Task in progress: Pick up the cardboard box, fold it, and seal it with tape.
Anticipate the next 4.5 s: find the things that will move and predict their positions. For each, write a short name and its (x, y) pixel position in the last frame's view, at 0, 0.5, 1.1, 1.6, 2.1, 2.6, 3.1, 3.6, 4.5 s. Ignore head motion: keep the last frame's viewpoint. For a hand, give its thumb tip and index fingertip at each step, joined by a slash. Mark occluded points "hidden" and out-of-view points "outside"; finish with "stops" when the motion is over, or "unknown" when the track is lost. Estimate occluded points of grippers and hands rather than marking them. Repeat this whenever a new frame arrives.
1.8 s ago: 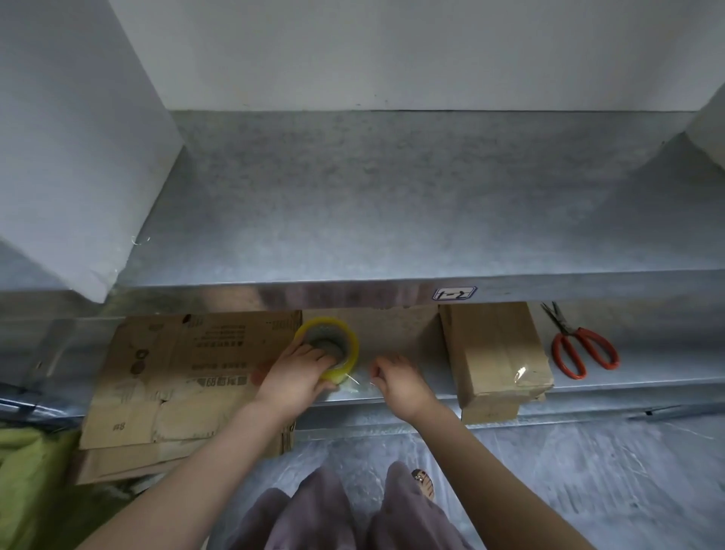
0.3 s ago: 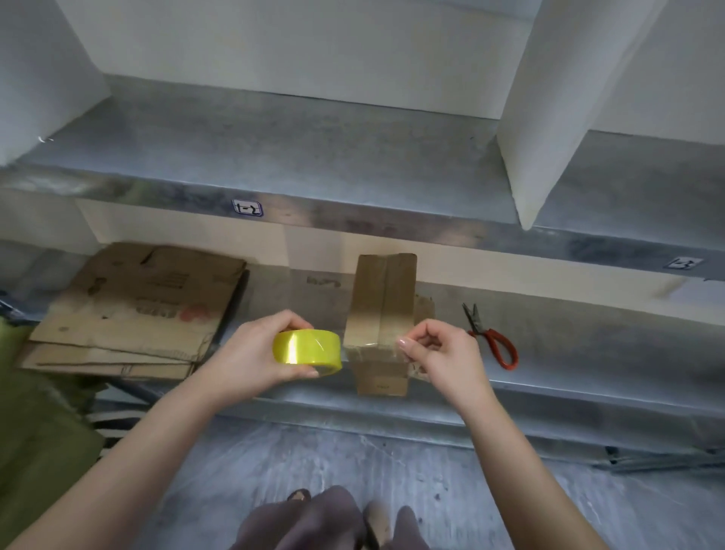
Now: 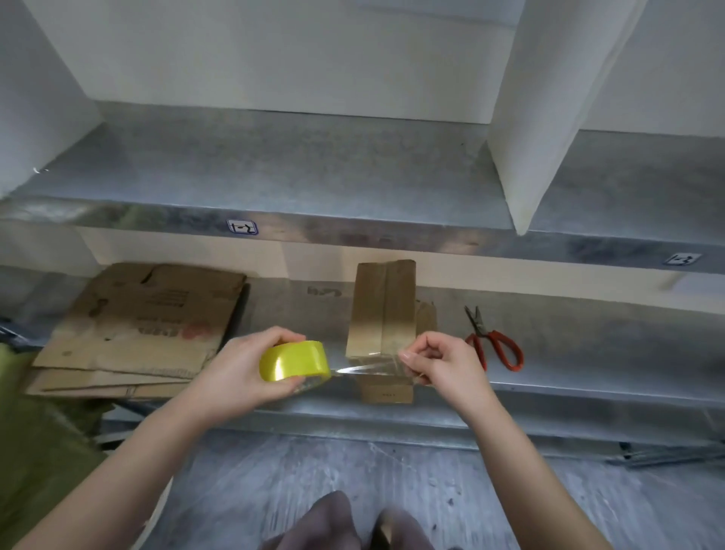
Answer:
yellow tape roll: (296, 364) (302, 362) (329, 368) (335, 365) (327, 354) (323, 354) (324, 352) (324, 352) (302, 365)
red-handled scissors: (491, 339) (491, 339) (491, 339) (491, 339) (491, 339) (491, 339) (491, 339) (483, 337) (462, 372)
left hand: (303, 385)/(307, 346) (328, 370)/(318, 337) (348, 366)/(368, 332) (352, 368)/(370, 333) (342, 371)/(343, 335) (334, 378)/(332, 342) (329, 370)/(332, 343) (331, 370)/(331, 342) (318, 374)/(321, 344)
right hand: (400, 353)/(407, 361) (424, 345)/(429, 353) (429, 356)/(430, 359) (420, 358)/(425, 339) (404, 348)/(416, 323) (404, 349)/(414, 323) (440, 347)/(438, 330) (482, 360)/(488, 340) (460, 411)/(475, 373)

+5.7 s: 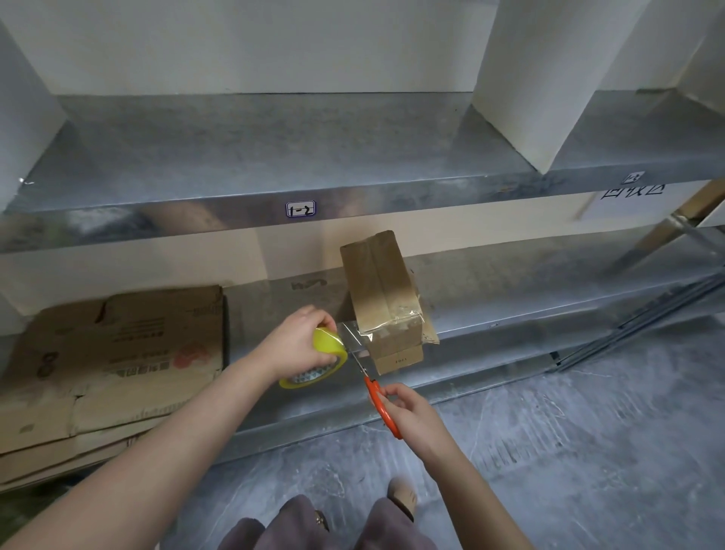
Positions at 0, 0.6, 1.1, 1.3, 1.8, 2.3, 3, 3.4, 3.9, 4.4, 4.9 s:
yellow tape roll: (317, 357) (320, 355) (330, 347) (336, 341) (337, 342) (340, 341) (311, 325) (325, 332) (305, 351) (287, 355) (277, 328)
red-handled scissors: (374, 390) (378, 389) (469, 373) (496, 339) (449, 300) stops
left hand: (337, 357)/(334, 328) (339, 357)/(337, 328) (343, 353)/(339, 326) (347, 351)/(342, 324) (348, 351)/(336, 326) (351, 346)/(342, 319) (320, 341)/(316, 315) (333, 349)/(328, 319) (323, 362)/(314, 336) (296, 375)/(293, 332) (294, 344)/(286, 309)
right hand: (373, 388)/(372, 396) (365, 394)/(380, 399) (463, 391)/(473, 365) (492, 352)/(501, 334) (456, 314)/(460, 296) (412, 341)/(406, 311) (404, 343)/(401, 310) (375, 330)/(375, 314) (313, 341)/(316, 342) (309, 337)/(314, 345) (308, 330)/(310, 335)

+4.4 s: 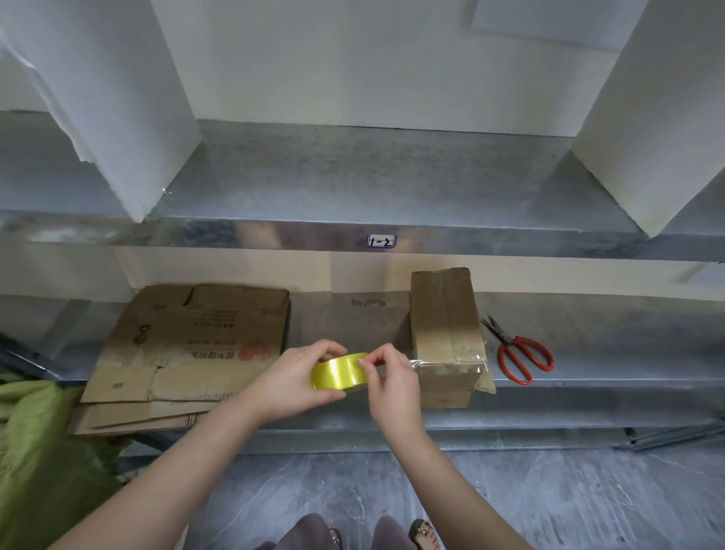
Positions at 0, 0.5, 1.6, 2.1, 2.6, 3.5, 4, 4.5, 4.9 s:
yellow tape roll: (340, 372) (335, 344) (321, 346) (323, 344) (320, 347) (326, 350) stops
left hand: (345, 394)/(348, 350) (348, 363)/(346, 326) (325, 373)/(341, 339) (324, 372)/(342, 343) (323, 380)/(339, 343) (417, 387)/(412, 341) (444, 386)/(426, 350) (441, 363)/(430, 358) (432, 369)/(444, 339)
right hand: (363, 359)/(367, 368) (363, 351)/(364, 357) (373, 369)/(372, 375) (372, 366)/(373, 372) (372, 368)/(377, 368) (433, 381)/(433, 350) (485, 378)/(479, 351) (495, 375)/(486, 355) (497, 370)/(487, 354)

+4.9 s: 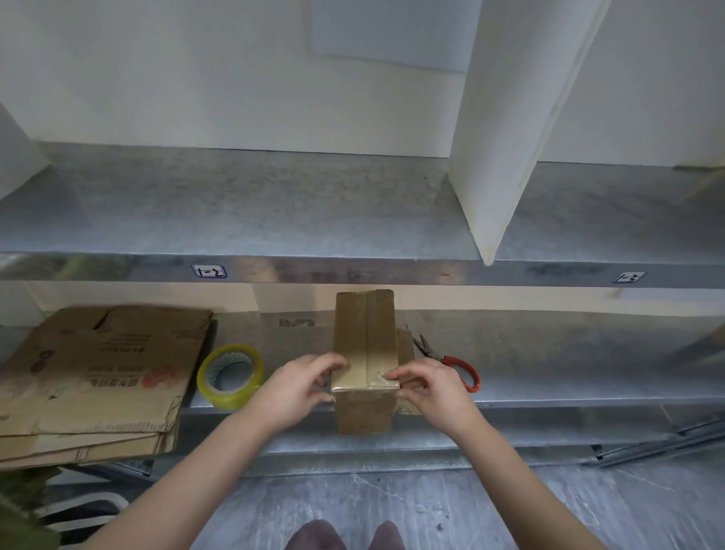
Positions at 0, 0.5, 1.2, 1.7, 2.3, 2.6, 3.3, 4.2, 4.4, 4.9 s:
yellow tape roll: (231, 376) (231, 376) (231, 376) (231, 376) (231, 376) (231, 376) (231, 376) (230, 372) (230, 372) (209, 388)
small brown cardboard box: (366, 354) (377, 352) (383, 358) (392, 364) (383, 362) (374, 365) (371, 355) stops
left hand: (330, 396)/(344, 363) (360, 396)/(358, 367) (354, 357)/(354, 308) (358, 399)/(345, 358) (356, 395)/(350, 333) (378, 403)/(350, 355) (342, 402)/(338, 354) (226, 402)/(242, 380) (227, 400)/(242, 380) (211, 396)/(223, 372)
right hand: (399, 395)/(388, 379) (380, 390)/(396, 373) (396, 395)/(433, 371) (414, 384)/(439, 349) (421, 368)/(456, 349) (392, 365)/(420, 326) (379, 391)/(386, 355) (259, 405)/(274, 388) (277, 399)/(279, 396) (267, 395)/(264, 401)

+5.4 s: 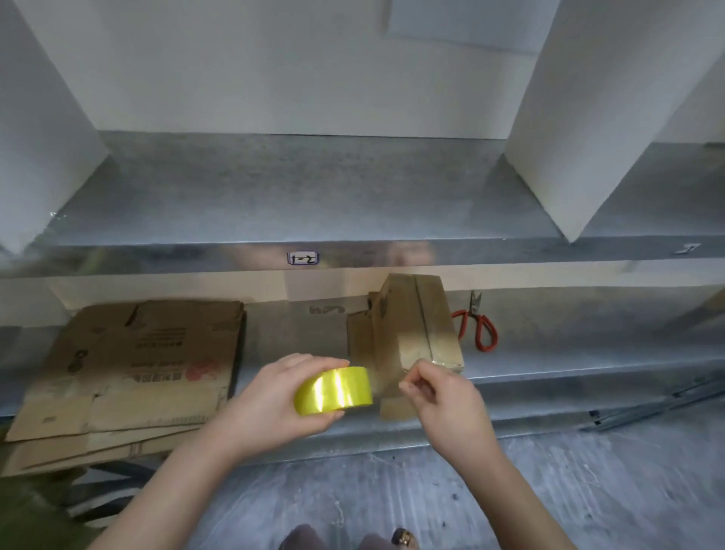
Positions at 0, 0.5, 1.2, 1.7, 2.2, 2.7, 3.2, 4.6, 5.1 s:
yellow tape roll: (334, 390) (333, 376) (353, 347) (359, 358) (359, 369) (395, 370) (397, 365) (398, 373) (397, 373)
left hand: (343, 414)/(351, 361) (342, 402)/(345, 352) (346, 377)/(339, 332) (351, 390)/(357, 345) (375, 387)/(370, 339) (409, 390)/(399, 347) (411, 380)/(399, 340) (407, 381)/(413, 335) (407, 384)/(412, 333)
right hand: (402, 382)/(411, 393) (487, 356)/(497, 363) (411, 346)/(400, 331) (396, 347)/(397, 349) (447, 359)/(457, 367) (487, 364)/(493, 374) (468, 362)/(472, 367) (458, 358)/(465, 358) (458, 374)/(453, 354)

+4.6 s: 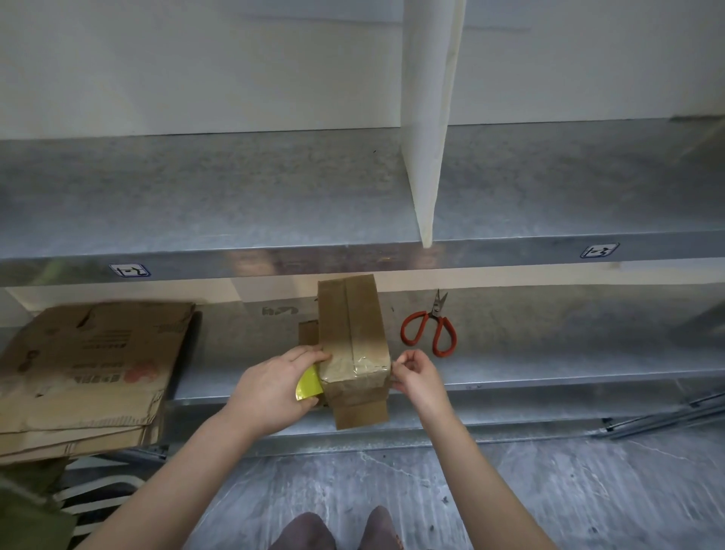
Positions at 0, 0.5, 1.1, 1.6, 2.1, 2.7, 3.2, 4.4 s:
yellow tape roll: (309, 383) (308, 383) (294, 383) (278, 381) (272, 387) (286, 386) (290, 399) (275, 389)
red-handled scissors: (432, 323) (432, 323) (432, 323) (432, 323) (432, 323) (432, 323) (430, 327) (424, 441)
left hand: (322, 392)/(333, 342) (323, 394)/(332, 340) (305, 407)/(307, 361) (283, 392)/(287, 357) (284, 405)/(286, 367) (302, 403)/(291, 372) (307, 417)/(295, 386) (286, 409)/(287, 372)
right hand: (392, 366)/(397, 366) (377, 385)/(376, 363) (364, 378)/(366, 358) (360, 377)/(362, 359) (367, 377)/(365, 361) (427, 356)/(422, 336) (419, 351)/(421, 340) (423, 472)/(437, 452)

